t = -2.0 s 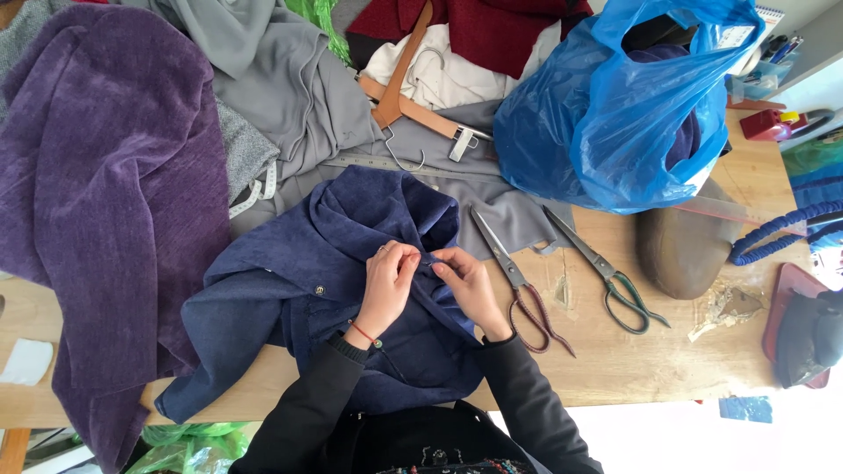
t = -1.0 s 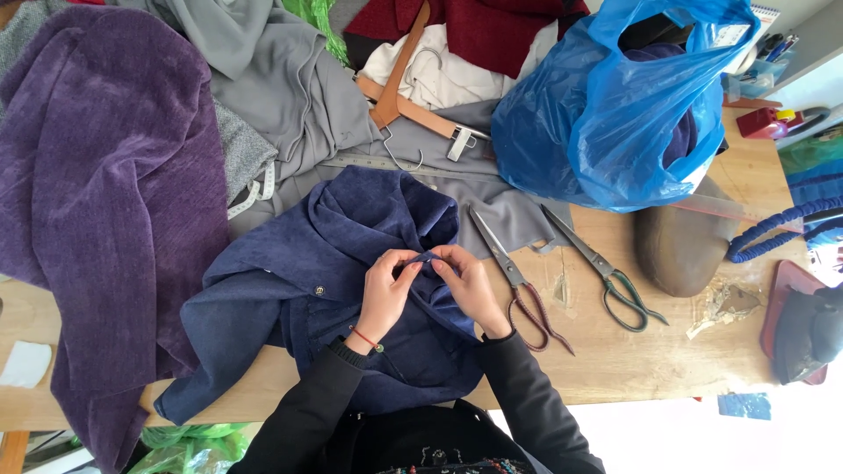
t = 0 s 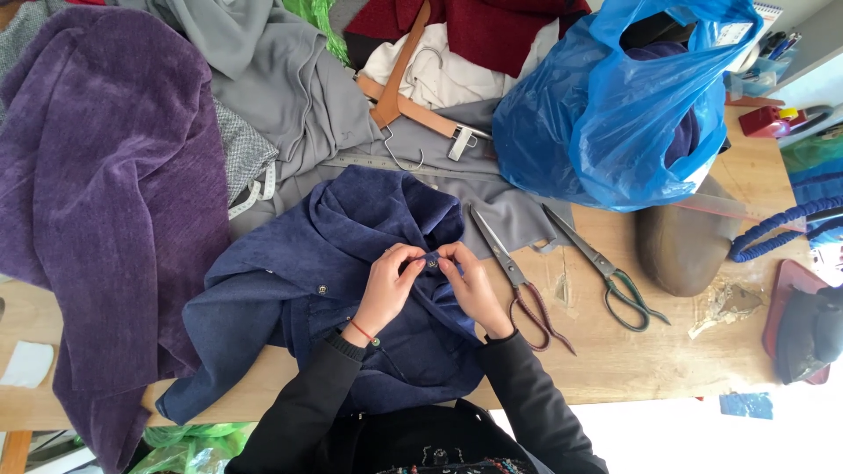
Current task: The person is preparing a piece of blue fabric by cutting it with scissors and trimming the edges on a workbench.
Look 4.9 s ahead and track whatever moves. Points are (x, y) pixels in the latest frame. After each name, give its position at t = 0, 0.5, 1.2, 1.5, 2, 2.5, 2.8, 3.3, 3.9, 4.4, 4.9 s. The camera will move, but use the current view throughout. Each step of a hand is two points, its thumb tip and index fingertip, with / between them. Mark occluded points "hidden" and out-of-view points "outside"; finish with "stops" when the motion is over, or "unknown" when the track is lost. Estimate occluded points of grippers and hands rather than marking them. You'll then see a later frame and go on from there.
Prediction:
left hand: (425, 260)/(426, 258) (434, 266)/(428, 264) (459, 277)/(444, 251) (442, 259)/(447, 262) (440, 258)/(441, 281) (441, 267)/(440, 268) (447, 255)/(454, 249) (444, 252)/(459, 253) (462, 293)/(454, 274) (447, 261)/(453, 252) (448, 259)/(454, 266)
right hand: (439, 258)/(437, 260) (435, 265)/(438, 258) (484, 254)/(480, 244) (460, 262)/(446, 236) (458, 258)/(456, 261) (475, 225)/(476, 208) (455, 258)/(454, 254) (453, 259)/(456, 263) (489, 224)/(486, 231) (460, 258)/(453, 260) (455, 264)/(452, 273)

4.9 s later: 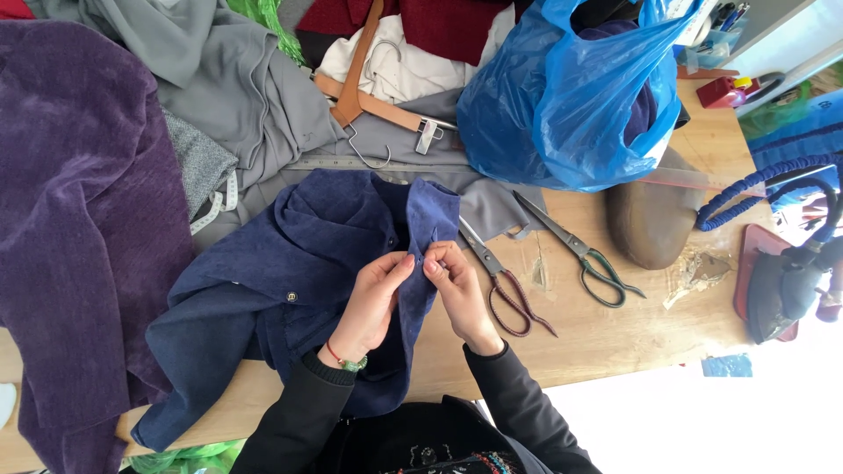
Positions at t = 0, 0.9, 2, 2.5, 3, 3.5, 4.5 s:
navy blue garment: (325, 279) (316, 273) (303, 271) stops
red-handled scissors: (491, 263) (493, 262) (479, 304) (480, 299) (487, 301) (483, 313) (481, 306)
left hand: (416, 255)/(423, 262) (378, 232)/(388, 237) (374, 238)/(379, 249) (377, 242)/(385, 242) (380, 247)/(388, 241) (402, 251)/(402, 256) (398, 248)/(400, 252)
right hand: (425, 260)/(424, 269) (495, 320)/(509, 281) (479, 340)/(493, 296) (479, 334)/(494, 294) (487, 340)/(501, 294) (502, 351)/(482, 313) (494, 353)/(484, 309)

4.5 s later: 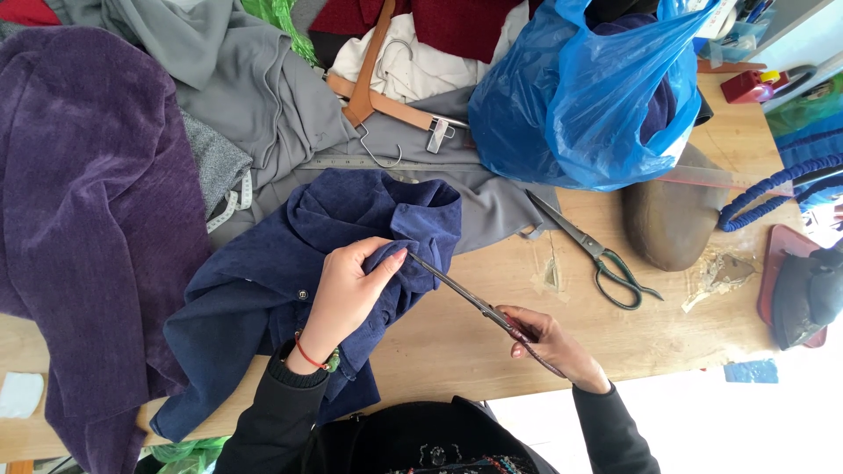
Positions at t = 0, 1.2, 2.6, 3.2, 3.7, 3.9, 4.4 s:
red-handled scissors: (489, 309) (486, 308) (506, 273) (495, 271) stops
left hand: (405, 251)/(407, 255) (407, 248)/(410, 253) (388, 237)/(400, 223) (393, 246)/(407, 213) (386, 289)/(387, 283) (375, 278)/(379, 270) (372, 284)/(375, 283)
right hand: (502, 356)/(493, 311) (509, 356)/(490, 314) (509, 307)/(530, 280) (482, 298)/(490, 269) (443, 239)/(440, 249) (452, 229)/(443, 243) (491, 218)/(474, 224)

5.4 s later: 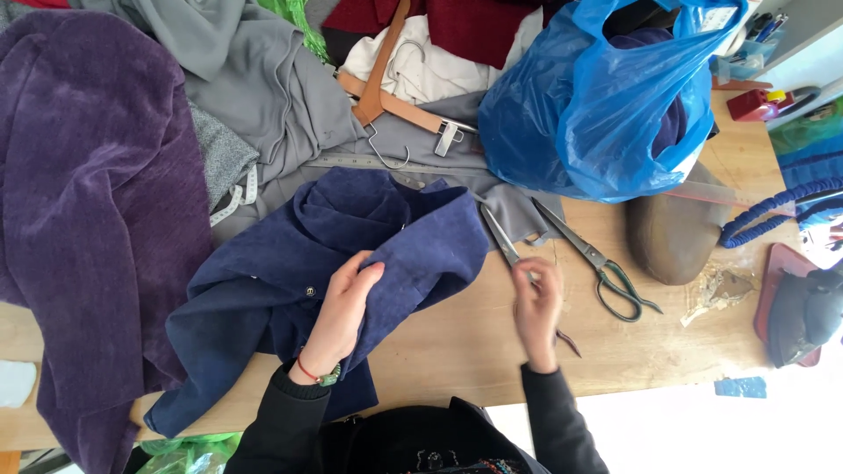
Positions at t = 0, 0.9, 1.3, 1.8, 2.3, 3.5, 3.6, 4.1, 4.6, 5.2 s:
navy blue garment: (329, 269) (317, 264) (313, 260) (314, 260) (314, 259) (315, 266) (316, 266) (314, 266) (332, 314) (351, 306)
red-handled scissors: (518, 265) (533, 292) (471, 305) (466, 301) (483, 306) (509, 320) (510, 322) (503, 322) (507, 327) (525, 316)
left hand: (388, 261)/(397, 265) (383, 253)/(388, 253) (381, 254)/(387, 246) (386, 256)/(393, 246) (377, 251)/(387, 246) (403, 260)/(403, 263) (404, 261)/(404, 264) (402, 261)/(406, 261) (401, 265)/(414, 260) (404, 252)/(410, 248)
right hand: (513, 273)/(517, 266) (521, 323)/(544, 294) (479, 330)/(502, 296) (475, 328)/(496, 296) (498, 329)/(522, 296) (521, 348)/(508, 303) (526, 345)/(505, 303) (528, 347)/(500, 304) (527, 344)/(484, 315) (521, 347)/(495, 304)

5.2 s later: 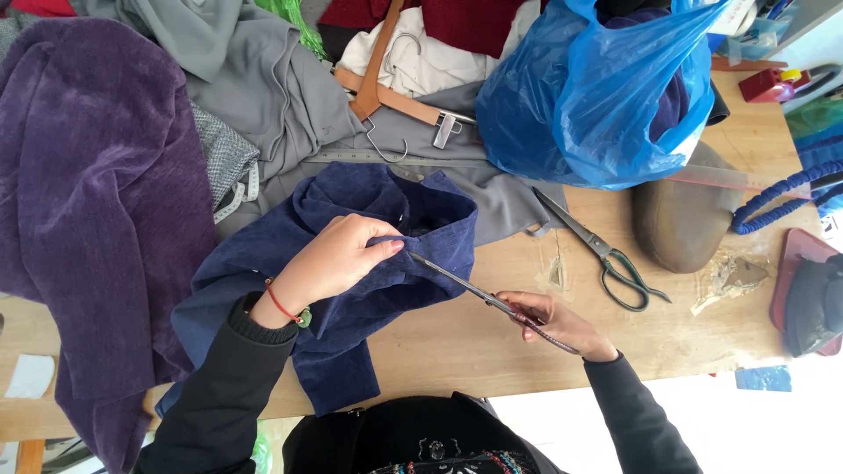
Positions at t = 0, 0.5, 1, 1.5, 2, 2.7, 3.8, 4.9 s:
navy blue garment: (345, 300) (346, 300) (348, 299) (352, 285) (351, 279) stops
red-handled scissors: (497, 303) (497, 300) (480, 307) (472, 310) (480, 309) (481, 305) (475, 302) (482, 301)
right hand: (520, 341)/(496, 297) (516, 343)/(497, 297) (516, 342)/(477, 322) (511, 343)/(467, 326) (505, 342)/(473, 308) (503, 344)/(479, 304) (486, 347)/(484, 301) (498, 349)/(487, 303)

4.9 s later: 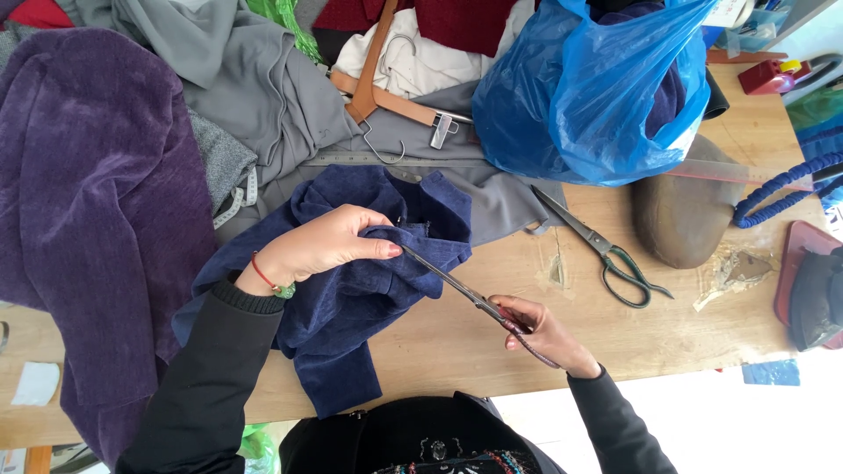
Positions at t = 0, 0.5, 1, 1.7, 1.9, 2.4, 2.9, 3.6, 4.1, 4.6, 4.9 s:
red-handled scissors: (482, 302) (487, 301) (486, 303) (484, 303) (484, 303) (485, 304) (485, 303) (492, 300) (497, 300) (529, 264) (528, 259)
left hand: (399, 251)/(405, 247) (401, 251)/(405, 247) (401, 251)/(406, 247) (404, 259)/(403, 253) (405, 260)/(405, 256) (403, 257)/(404, 254) (404, 258)/(405, 256) (402, 259)/(406, 255) (395, 250)/(401, 244) (314, 255)/(317, 235) (326, 239)/(334, 229)
right hand: (498, 350)/(487, 303) (495, 350)/(491, 298) (498, 350)/(488, 302) (504, 352)/(486, 303) (506, 349)/(486, 304) (509, 346)/(486, 305) (507, 350)/(488, 303) (502, 346)/(492, 296) (504, 345)/(500, 292) (521, 296)/(542, 274) (524, 295)/(546, 269)

